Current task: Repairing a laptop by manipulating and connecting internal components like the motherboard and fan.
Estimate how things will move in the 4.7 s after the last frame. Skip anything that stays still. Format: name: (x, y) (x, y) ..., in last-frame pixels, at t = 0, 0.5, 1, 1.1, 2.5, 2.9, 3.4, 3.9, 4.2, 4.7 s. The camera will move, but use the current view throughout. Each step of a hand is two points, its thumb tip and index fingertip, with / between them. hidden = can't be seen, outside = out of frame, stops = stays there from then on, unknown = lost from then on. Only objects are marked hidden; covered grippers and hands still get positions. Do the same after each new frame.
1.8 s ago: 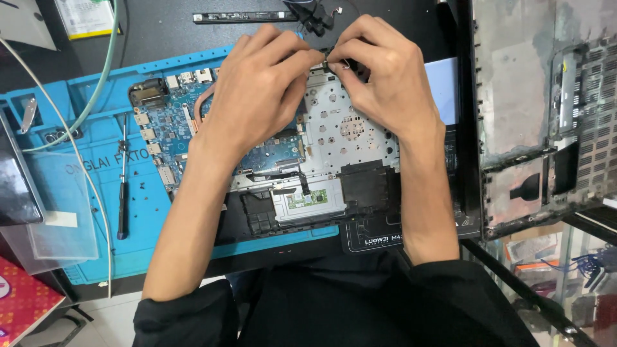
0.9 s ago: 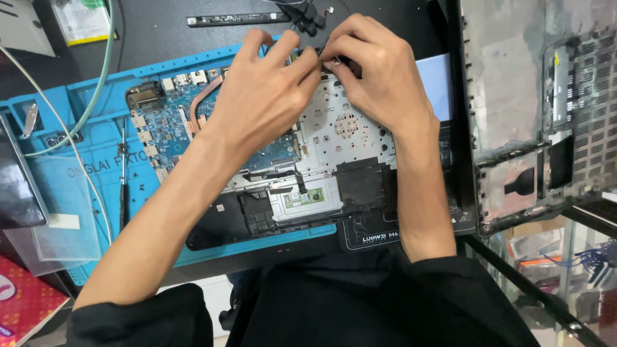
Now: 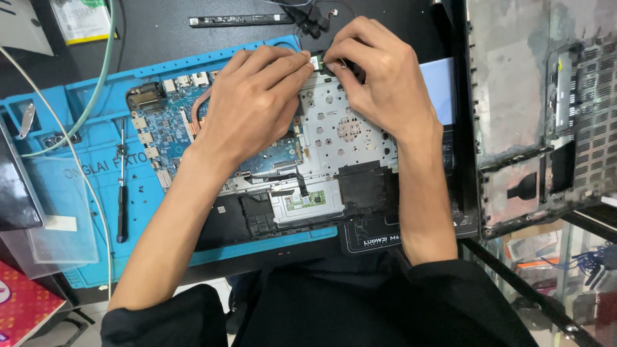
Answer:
left hand: (293, 94)/(310, 66) (294, 97)/(310, 66) (295, 93)/(311, 65) (295, 94)/(313, 64) (302, 83)/(313, 67) (313, 58)/(311, 45) (304, 55)/(308, 47) (312, 62)/(309, 50) (313, 48)/(311, 45) (329, 54)/(322, 54)
right hand: (339, 67)/(336, 62) (339, 66)/(336, 61) (339, 67)/(336, 63) (339, 67)/(336, 63) (339, 68)/(340, 65) (338, 66)/(339, 63) (341, 67)/(336, 47) (354, 65)/(350, 55) (357, 60)/(350, 34) (349, 66)/(350, 38)

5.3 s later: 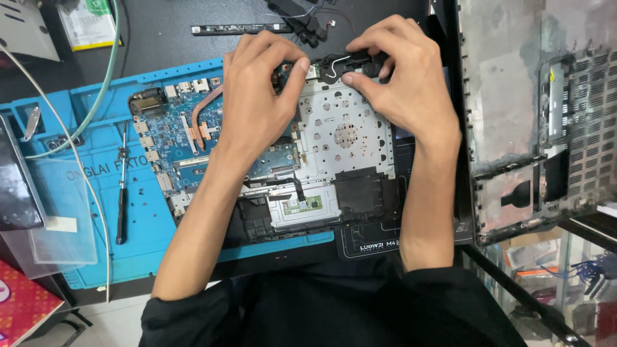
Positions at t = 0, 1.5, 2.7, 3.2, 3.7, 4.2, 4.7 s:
thin white antenna wire: (334, 64) (327, 79) (325, 78) (325, 78) (323, 78) (326, 79) (329, 80)
left hand: (303, 65)/(300, 64) (300, 79)/(297, 75) (299, 84)/(298, 78) (301, 84)/(299, 78) (302, 91)/(307, 76) (308, 95)/(313, 76) (303, 105)/(311, 81)
right hand: (349, 79)/(353, 46) (333, 84)/(332, 73) (339, 82)/(332, 74) (336, 82)/(331, 75) (334, 81)/(329, 73) (335, 83)/(331, 73) (335, 84)/(334, 76)

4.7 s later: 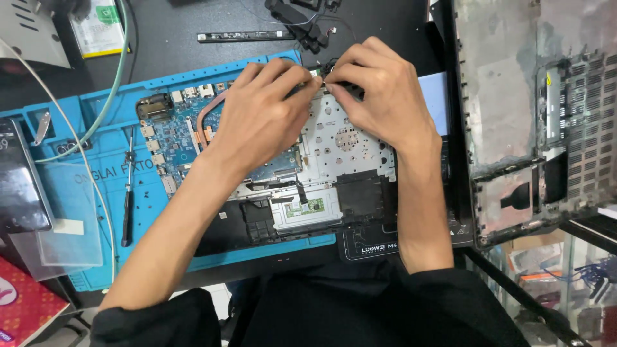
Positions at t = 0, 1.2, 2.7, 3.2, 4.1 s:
left hand: (302, 109)/(309, 85) (309, 74)/(302, 57) (297, 69)/(301, 62) (295, 61)/(297, 56) (299, 68)/(300, 59)
right hand: (332, 88)/(331, 80) (331, 88)/(331, 81) (331, 83)/(331, 73) (322, 76)/(324, 67) (330, 82)/(328, 75)

